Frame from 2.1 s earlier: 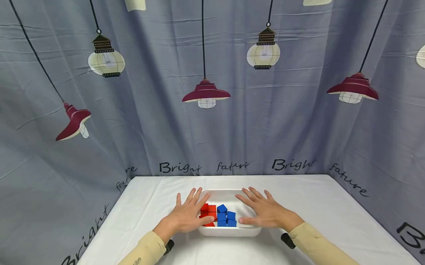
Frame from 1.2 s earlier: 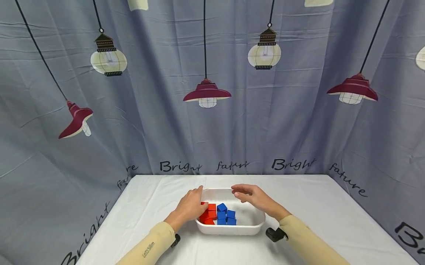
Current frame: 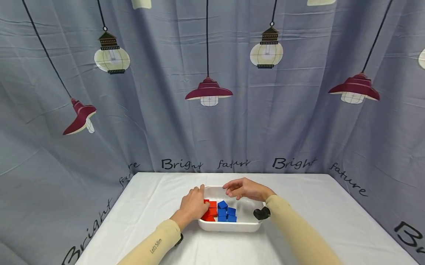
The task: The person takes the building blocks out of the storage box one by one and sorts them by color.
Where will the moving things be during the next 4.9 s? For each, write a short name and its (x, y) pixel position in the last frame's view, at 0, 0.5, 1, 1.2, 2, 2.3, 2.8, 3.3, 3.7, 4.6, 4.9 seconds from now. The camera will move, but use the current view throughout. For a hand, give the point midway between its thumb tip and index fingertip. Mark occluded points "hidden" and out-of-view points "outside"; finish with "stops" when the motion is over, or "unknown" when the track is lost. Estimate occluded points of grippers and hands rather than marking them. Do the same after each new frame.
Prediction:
blue cube block: (222, 205) (222, 205) (222, 205) (222, 205) (222, 205) (222, 205) (222, 205) (222, 204) (221, 205) (226, 196) (233, 194)
right hand: (231, 192) (228, 198) (228, 201) (229, 202) (229, 205) (230, 205) (229, 205) (229, 204) (228, 205) (231, 195) (239, 193)

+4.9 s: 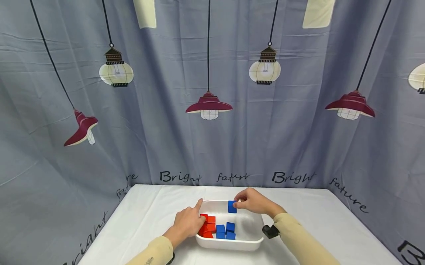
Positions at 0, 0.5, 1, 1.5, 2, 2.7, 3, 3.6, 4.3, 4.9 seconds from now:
blue cube block: (232, 207) (250, 200) (264, 200) (270, 207) stops
right hand: (238, 206) (258, 199) (273, 200) (278, 208) (277, 211) (276, 208) (275, 209) (276, 210) (276, 210) (279, 207)

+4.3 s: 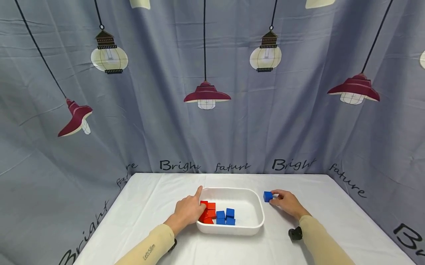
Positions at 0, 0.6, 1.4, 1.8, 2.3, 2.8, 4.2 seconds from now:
right hand: (276, 197) (279, 195) (268, 183) (258, 180) (241, 189) (234, 197) (233, 211)

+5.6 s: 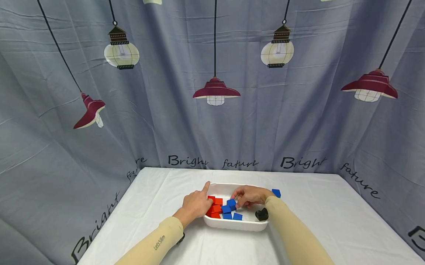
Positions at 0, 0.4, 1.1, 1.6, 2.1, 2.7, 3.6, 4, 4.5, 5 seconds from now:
blue cube block: (232, 205) (232, 204) (234, 199) (242, 189) (259, 184) (274, 185) (287, 193) (286, 195) stops
right hand: (239, 205) (239, 203) (241, 198) (249, 189) (266, 184) (282, 183) (295, 192) (294, 195) stops

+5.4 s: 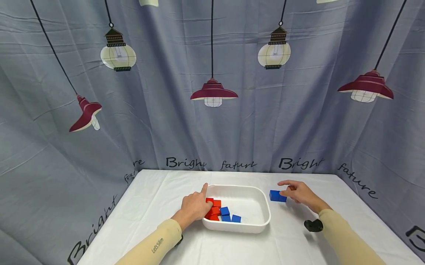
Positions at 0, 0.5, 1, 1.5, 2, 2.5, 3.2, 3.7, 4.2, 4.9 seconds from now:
right hand: (284, 189) (269, 186) (255, 190) (244, 197) (241, 205) (241, 213) (241, 218) (240, 215) (239, 209) (241, 212)

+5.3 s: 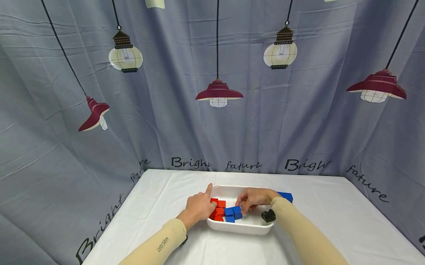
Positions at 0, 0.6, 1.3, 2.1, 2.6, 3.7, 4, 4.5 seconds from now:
blue cube block: (237, 212) (241, 204) (254, 192) (277, 187) (288, 189) (297, 198) stops
right hand: (245, 211) (248, 202) (261, 191) (284, 185) (295, 187) (306, 197) stops

